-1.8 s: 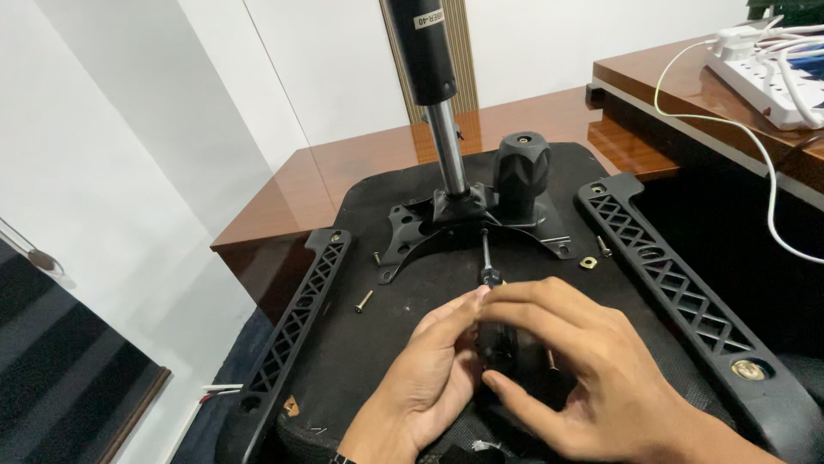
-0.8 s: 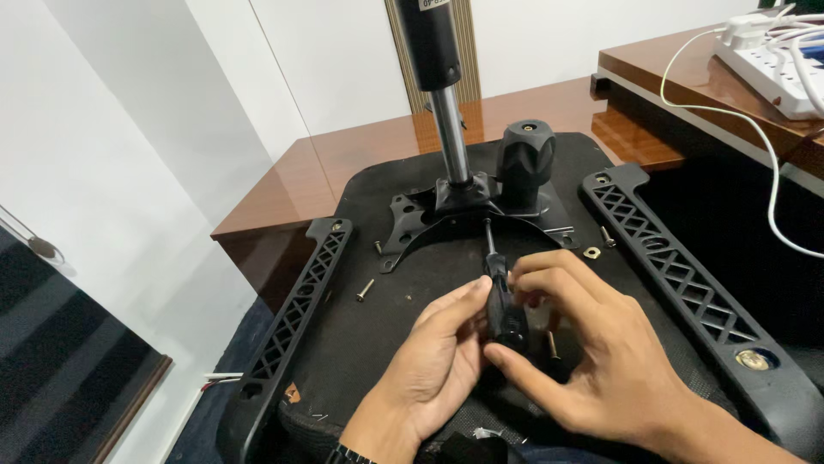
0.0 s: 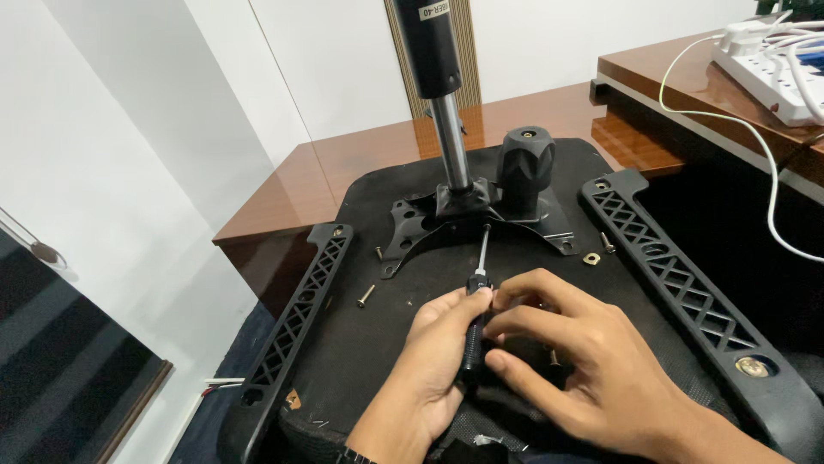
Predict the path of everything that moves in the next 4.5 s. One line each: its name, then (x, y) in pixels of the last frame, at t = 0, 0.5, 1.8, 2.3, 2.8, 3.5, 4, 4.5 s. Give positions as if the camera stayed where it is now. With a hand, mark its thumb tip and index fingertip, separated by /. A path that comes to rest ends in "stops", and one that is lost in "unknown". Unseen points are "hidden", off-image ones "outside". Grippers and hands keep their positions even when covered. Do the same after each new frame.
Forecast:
black-handled screwdriver: (475, 316) (411, 274) (420, 274) (410, 253) (404, 247) (387, 259) (400, 258) (402, 251)
left hand: (481, 292)/(500, 299) (417, 274)/(429, 267) (410, 256)/(425, 234) (425, 250)/(415, 240) (411, 250)/(399, 241) (394, 268)/(372, 231) (397, 275)/(391, 235) (418, 260)/(388, 242)
right hand: (494, 364)/(491, 337) (486, 287)/(493, 281) (410, 286)/(403, 252) (393, 270)/(416, 235) (385, 269)/(416, 236) (401, 279)/(390, 235) (389, 275)/(393, 250) (395, 262)/(394, 237)

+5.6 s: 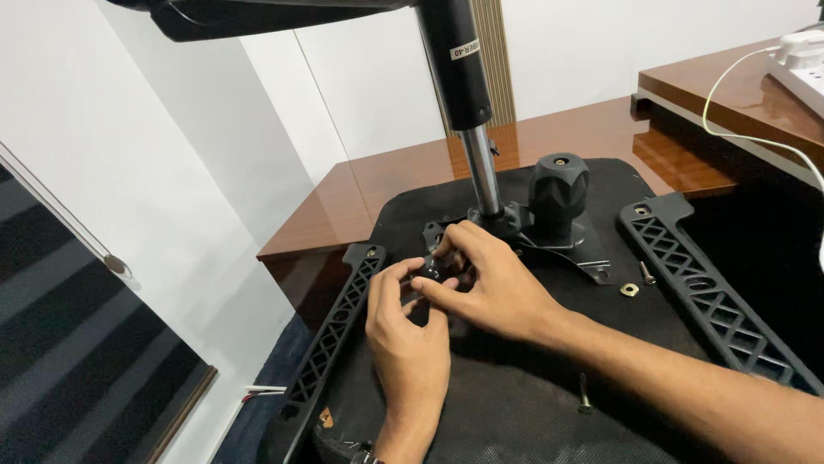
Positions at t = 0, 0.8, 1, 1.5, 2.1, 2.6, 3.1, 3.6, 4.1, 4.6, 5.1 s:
black-handled screwdriver: (433, 271) (440, 268) (443, 265) (435, 270) (435, 263) (433, 269) (445, 265) (439, 262) (429, 259) (457, 225) (441, 265)
left hand: (442, 286)/(420, 263) (441, 283)/(430, 255) (443, 283)/(435, 245) (439, 283)/(431, 256) (435, 284)/(425, 260) (451, 282)/(429, 258) (431, 287)/(439, 247) (433, 285)/(426, 250) (441, 281)/(415, 244) (438, 278)/(426, 264) (445, 292)/(448, 289)
right hand: (423, 287)/(445, 265) (426, 281)/(432, 255) (436, 275)/(424, 234) (427, 284)/(422, 237) (424, 285)/(425, 247) (422, 279)/(428, 256) (433, 275)/(428, 240) (427, 273)/(432, 248) (431, 269)/(421, 243) (468, 217)/(463, 193) (468, 208)/(465, 201)

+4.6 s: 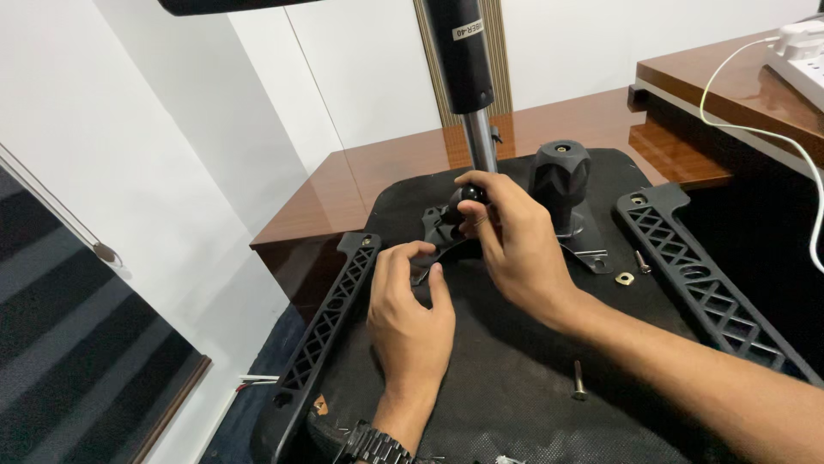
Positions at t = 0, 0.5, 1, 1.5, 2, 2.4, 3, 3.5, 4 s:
black-handled screwdriver: (457, 213) (439, 254) (455, 240) (473, 206) (470, 205) (458, 217) (459, 218) (451, 231) (448, 232)
left hand: (436, 266)/(425, 251) (444, 280)/(446, 278) (456, 279)/(441, 245) (433, 280)/(425, 263) (456, 277)/(439, 245) (464, 258)/(437, 224) (452, 252)/(455, 218) (454, 249)/(446, 220) (440, 261)/(441, 227)
right hand: (468, 204)/(464, 180) (468, 195)/(466, 188) (452, 258)/(437, 226) (476, 186)/(495, 146) (474, 194)/(482, 164) (454, 220)/(458, 187) (453, 224)/(459, 196) (450, 244)/(447, 214) (435, 247)/(440, 213)

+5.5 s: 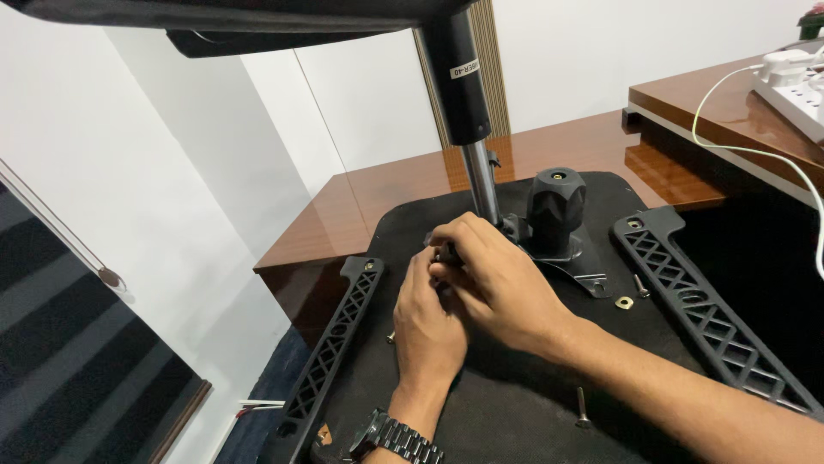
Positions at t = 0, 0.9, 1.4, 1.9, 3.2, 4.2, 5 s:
black-handled screwdriver: (447, 255) (454, 248) (459, 240) (455, 256) (433, 256) (447, 254) (453, 251)
right hand: (440, 272)/(436, 235) (443, 262)/(444, 226) (455, 245)/(461, 211) (437, 269)/(446, 236) (436, 286)/(422, 231) (438, 270)/(438, 231) (438, 261)/(432, 229)

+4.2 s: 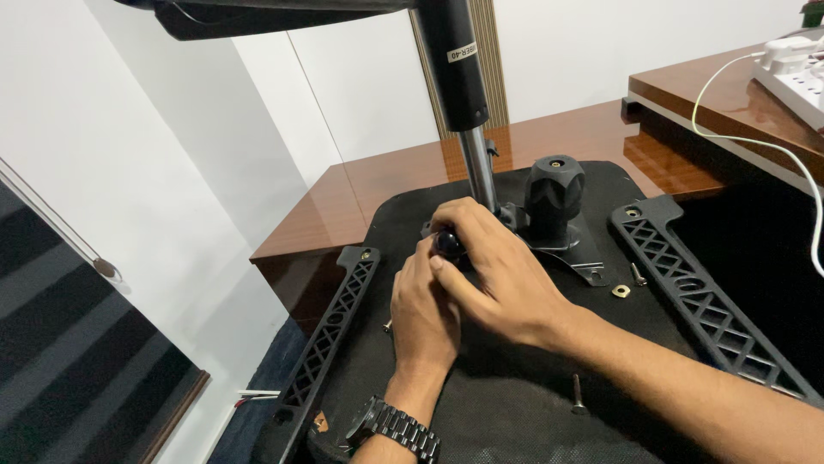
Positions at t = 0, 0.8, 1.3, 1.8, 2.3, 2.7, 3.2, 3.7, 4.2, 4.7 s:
black-handled screwdriver: (445, 246) (452, 243) (464, 229) (458, 246) (441, 238) (437, 247) (445, 247) (450, 246) (444, 244) (456, 244)
right hand: (436, 262)/(437, 222) (436, 252)/(431, 220) (455, 225)/(465, 192) (434, 255)/(451, 230) (440, 251)/(429, 219) (434, 261)/(425, 232) (431, 262)/(439, 230) (431, 259)/(440, 230) (432, 259)/(436, 224) (436, 247)/(445, 230)

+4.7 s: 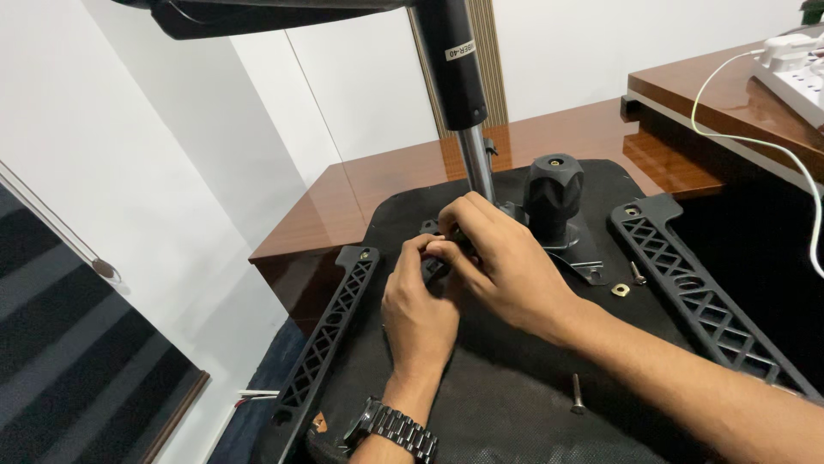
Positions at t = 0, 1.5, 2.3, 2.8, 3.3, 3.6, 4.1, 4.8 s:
black-handled screwdriver: (456, 244) (443, 245) (440, 253) (455, 242) (451, 247) (440, 245) (447, 250) (444, 254)
left hand: (454, 266)/(435, 243) (451, 267)/(444, 237) (457, 271)/(442, 253) (451, 275)/(416, 231) (453, 269)/(438, 243) (449, 259)/(444, 246) stops
right hand: (436, 247)/(445, 230) (439, 261)/(429, 229) (431, 274)/(434, 234) (440, 244)/(450, 225) (437, 261)/(436, 221) (440, 264)/(421, 224) (439, 267)/(428, 227) (435, 272)/(436, 246)

